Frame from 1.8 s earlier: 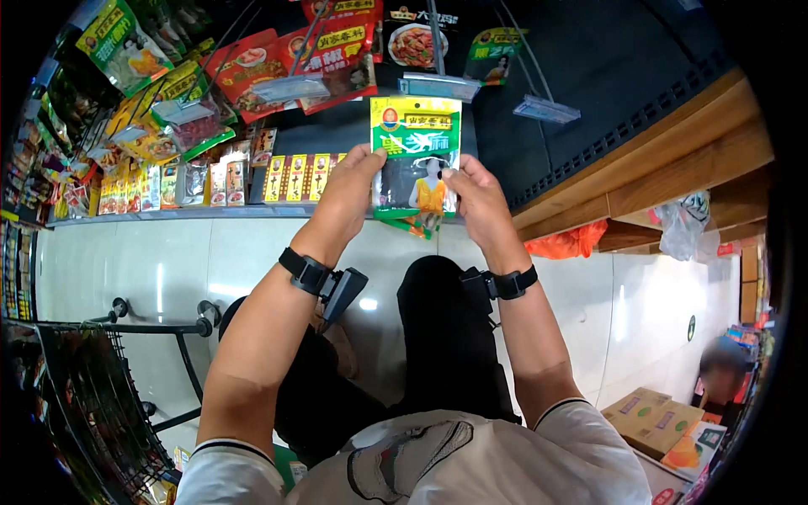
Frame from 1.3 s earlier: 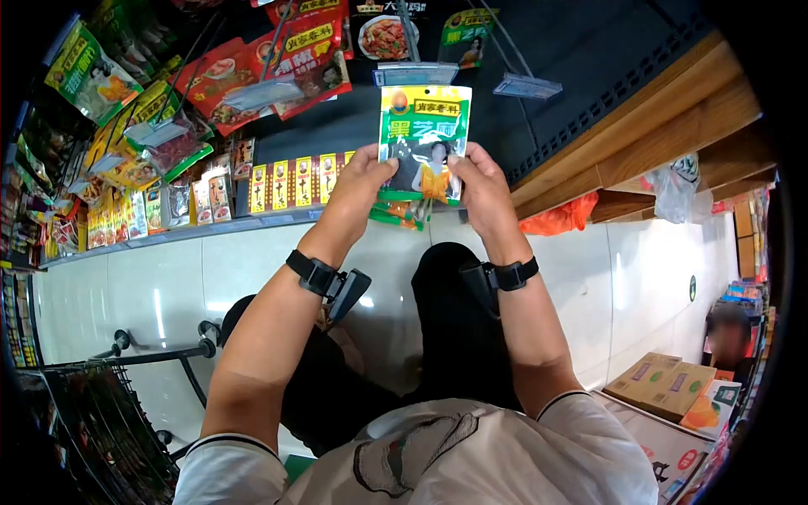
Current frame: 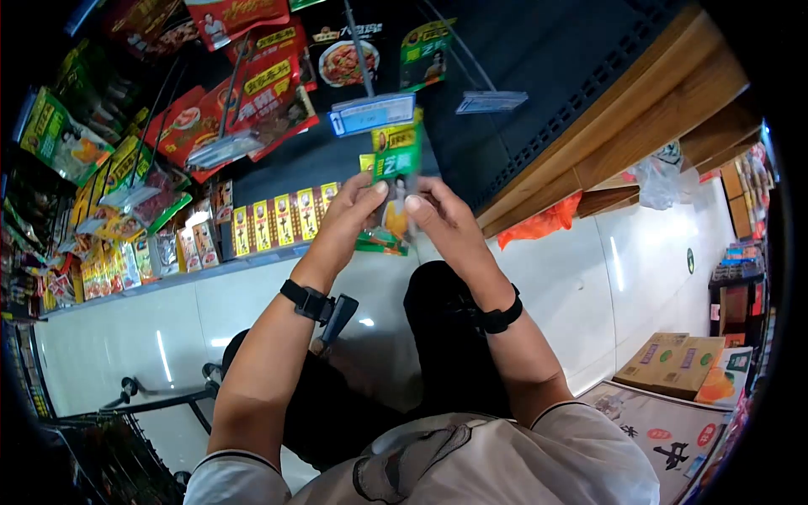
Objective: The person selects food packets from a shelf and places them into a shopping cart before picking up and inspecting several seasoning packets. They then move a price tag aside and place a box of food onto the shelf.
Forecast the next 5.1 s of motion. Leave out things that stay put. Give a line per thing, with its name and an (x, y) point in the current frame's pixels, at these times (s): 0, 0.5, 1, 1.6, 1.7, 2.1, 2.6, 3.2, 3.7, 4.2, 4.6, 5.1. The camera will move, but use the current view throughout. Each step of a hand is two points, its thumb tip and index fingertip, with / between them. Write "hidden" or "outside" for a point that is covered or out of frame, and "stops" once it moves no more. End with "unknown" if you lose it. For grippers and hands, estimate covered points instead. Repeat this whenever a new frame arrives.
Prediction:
green and yellow black sesame packet: (398, 177) (446, 141) (456, 135) (457, 126) (459, 124) (447, 101) (437, 82) (437, 82) (437, 82) (437, 82) hidden hidden
green and yellow black sesame packet: (377, 235) (377, 235) (377, 235) (377, 235) (377, 235) (377, 235) (377, 235) (370, 214) (372, 220) (371, 226) stops
left hand: (379, 181)/(386, 178) (406, 175)/(406, 158) (422, 151)/(423, 137) (426, 128)/(430, 126) (428, 130)/(430, 123) (411, 142)/(395, 123) (383, 151)/(367, 138) (353, 156)/(346, 150) (357, 170)/(346, 167) (362, 177)/(350, 174) (361, 181)/(349, 180) (365, 184)/(354, 183)
right hand: (408, 202)/(402, 187) (467, 156)/(457, 145) (478, 150)/(468, 139) (488, 135)/(475, 127) (485, 131)/(473, 124) (465, 111)/(458, 111) (436, 127)/(446, 124) (401, 202)/(412, 213) (395, 201)/(406, 211) (388, 202)/(400, 209) (402, 202)/(408, 209) (397, 212)/(405, 223)

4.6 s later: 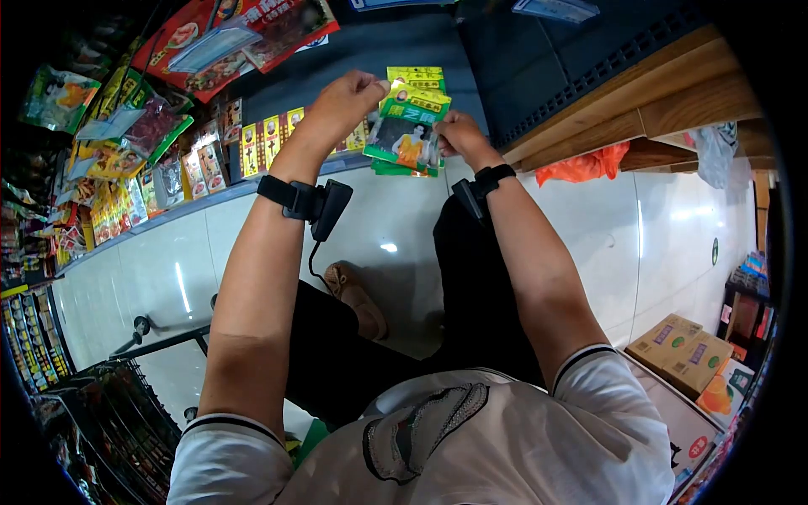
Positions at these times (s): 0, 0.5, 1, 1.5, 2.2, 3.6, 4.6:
green and yellow black sesame packet: (407, 129) (406, 131) (437, 116) (540, 144) (551, 133) (628, 165) (591, 164)
left hand: (388, 86)/(373, 87) (392, 90)/(378, 91) (404, 98)/(394, 96) (421, 98)/(420, 95) (433, 94)/(451, 98) (435, 90)/(452, 91) (429, 88)/(448, 89)
right hand: (434, 120)/(440, 128) (428, 129)/(436, 142) (467, 110)/(460, 109) (507, 118)/(489, 100) (528, 114)/(512, 108) (501, 109)/(491, 102) (482, 119)/(472, 96)

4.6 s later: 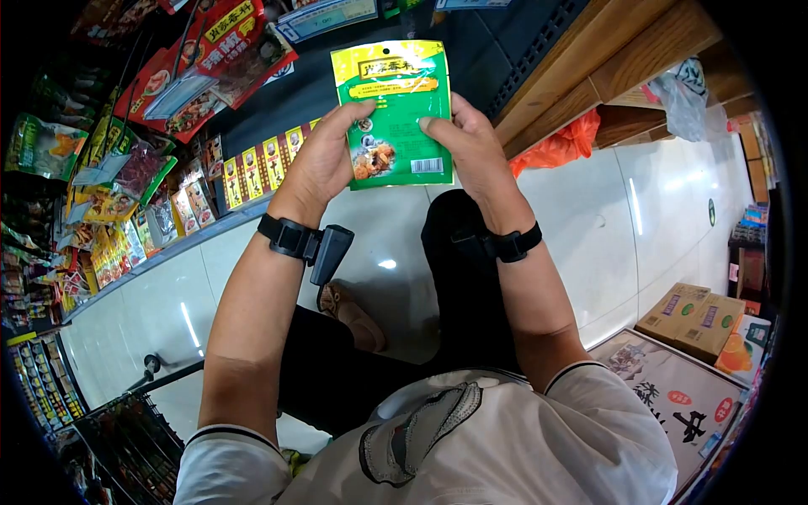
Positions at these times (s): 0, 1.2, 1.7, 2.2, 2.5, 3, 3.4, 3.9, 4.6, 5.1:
green and yellow black sesame packet: (394, 116) (386, 109) (428, 94) (434, 81) (427, 74) (423, 66) (428, 55) (440, 48) (448, 36) (451, 36)
blue price tag in clear holder: (475, 3) (475, 3) (475, 3) (475, 3) (475, 3) outside (487, 3) outside outside outside
left hand: (371, 100)/(392, 97) (369, 93)/(383, 91) (432, 111)/(419, 80) (398, 79)/(413, 75) (393, 72)/(406, 66) (385, 66)/(397, 61) (388, 59)/(400, 58) (398, 53)/(408, 55) (410, 42)/(418, 48) (416, 43)/(420, 42)
right hand: (425, 119)/(416, 99) (432, 110)/(438, 85) (450, 77)/(429, 77) (471, 52)/(446, 52) (484, 38)/(464, 22) (496, 36)/(486, 12) (504, 44)/(496, 18) (517, 8)/outside (525, 15)/outside (519, 18)/outside

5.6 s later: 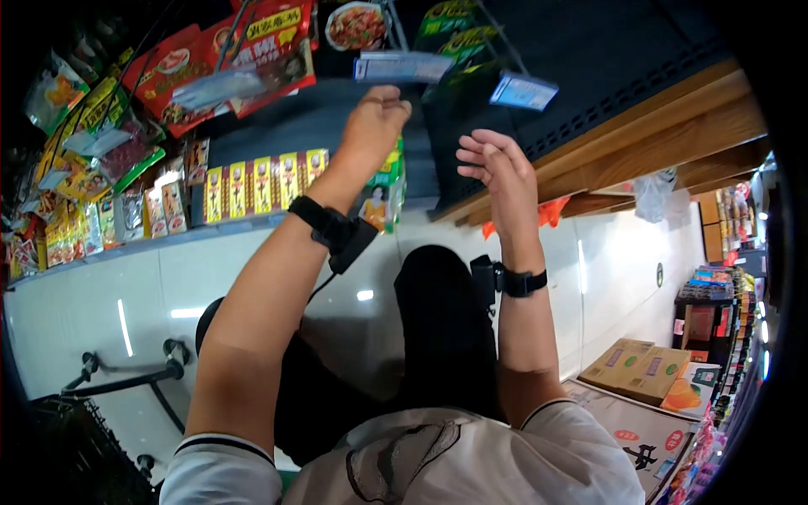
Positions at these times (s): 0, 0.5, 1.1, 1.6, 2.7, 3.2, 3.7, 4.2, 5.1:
green and yellow black sesame packet: (379, 196) (379, 196) (375, 198) (407, 178) (429, 161) (451, 157) (460, 141) (479, 118) (478, 98)
blue price tag in clear holder: (524, 92) (524, 92) (524, 92) (524, 92) (524, 92) (524, 92) (528, 96) (540, 87) (537, 91)
left hand: (405, 106)/(394, 94) (352, 190)/(346, 191) (363, 200)/(355, 202) (358, 154)/(360, 167) (405, 150)/(426, 158) (417, 131)/(422, 124) (448, 119)/(451, 108) (476, 100)/(473, 97) (467, 91)/(451, 78)
right hand: (489, 145)/(474, 133) (401, 191)/(398, 193) (389, 194)/(391, 198) (426, 177)/(422, 177) (429, 209)/(421, 194) (482, 142)/(480, 127) (554, 131)/(538, 103) (586, 137)/(559, 104) (577, 140)/(552, 107)

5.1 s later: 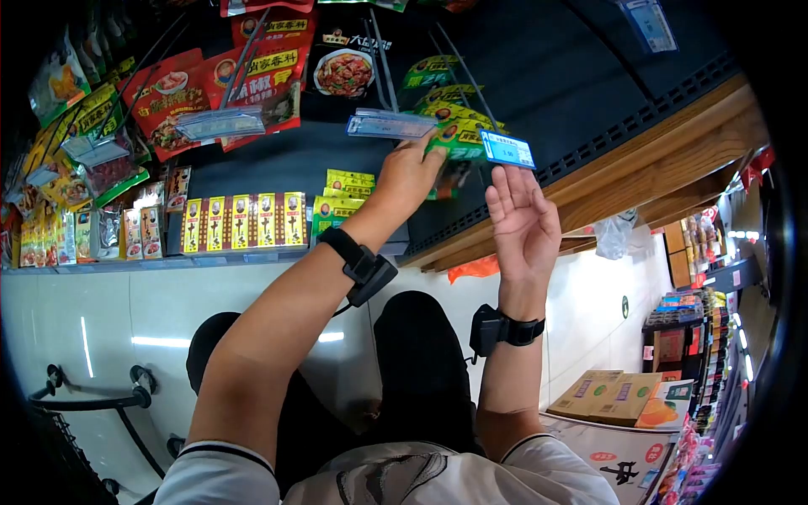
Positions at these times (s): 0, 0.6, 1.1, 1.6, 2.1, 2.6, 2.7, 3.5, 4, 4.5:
green and yellow black sesame packet: (454, 155) (468, 130) stops
green and yellow black sesame packet: (335, 218) (335, 218) (345, 243) (378, 219) (377, 215) (421, 215) (425, 211) (443, 190) (455, 167) (455, 167)
left hand: (444, 147)/(430, 133) (327, 195)/(321, 191) (332, 218)/(323, 219) (348, 194)/(345, 205) (365, 195)/(395, 198) (389, 184)/(391, 185) (395, 183)/(397, 179) (423, 170)/(410, 167) (455, 158)/(436, 160) (456, 154)/(437, 163)
right hand: (541, 193)/(520, 163) (394, 226)/(385, 221) (358, 250)/(364, 252) (383, 230)/(384, 232) (377, 254)/(370, 245) (427, 220)/(418, 212) (441, 211)/(435, 197) (517, 182)/(506, 162) (531, 185)/(514, 164) (527, 186)/(512, 165)

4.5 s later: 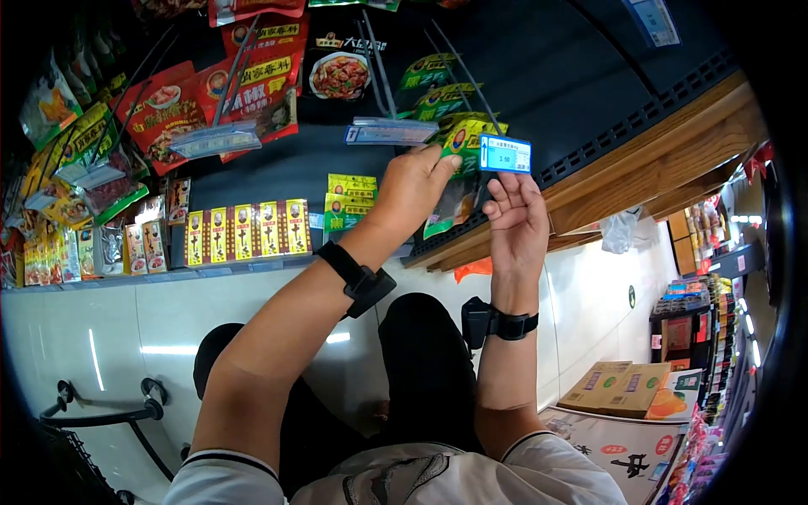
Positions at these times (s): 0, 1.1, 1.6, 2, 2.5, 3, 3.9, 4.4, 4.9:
green and yellow black sesame packet: (458, 174) (461, 181) (459, 177) (457, 176) (455, 177) (453, 174) (441, 119) stops
green and yellow black sesame packet: (345, 221) (345, 221) (345, 221) (345, 221) (345, 221) (345, 221) (345, 221) (345, 221) (363, 242)
left hand: (458, 158)/(440, 167) (458, 155)/(446, 166) (459, 153)/(442, 168) (455, 153)/(441, 167) (452, 150)/(438, 167) (448, 148)/(438, 159) (420, 169)/(403, 146) (345, 193)/(333, 186) (337, 203)/(327, 201)
right hand: (532, 186)/(516, 166) (527, 188)/(513, 167) (505, 172)/(502, 145) (502, 170)/(501, 141) (500, 167)/(500, 135) (478, 168)/(481, 138) (436, 129)/(443, 94) (381, 222)/(384, 227) (371, 248)/(376, 252)

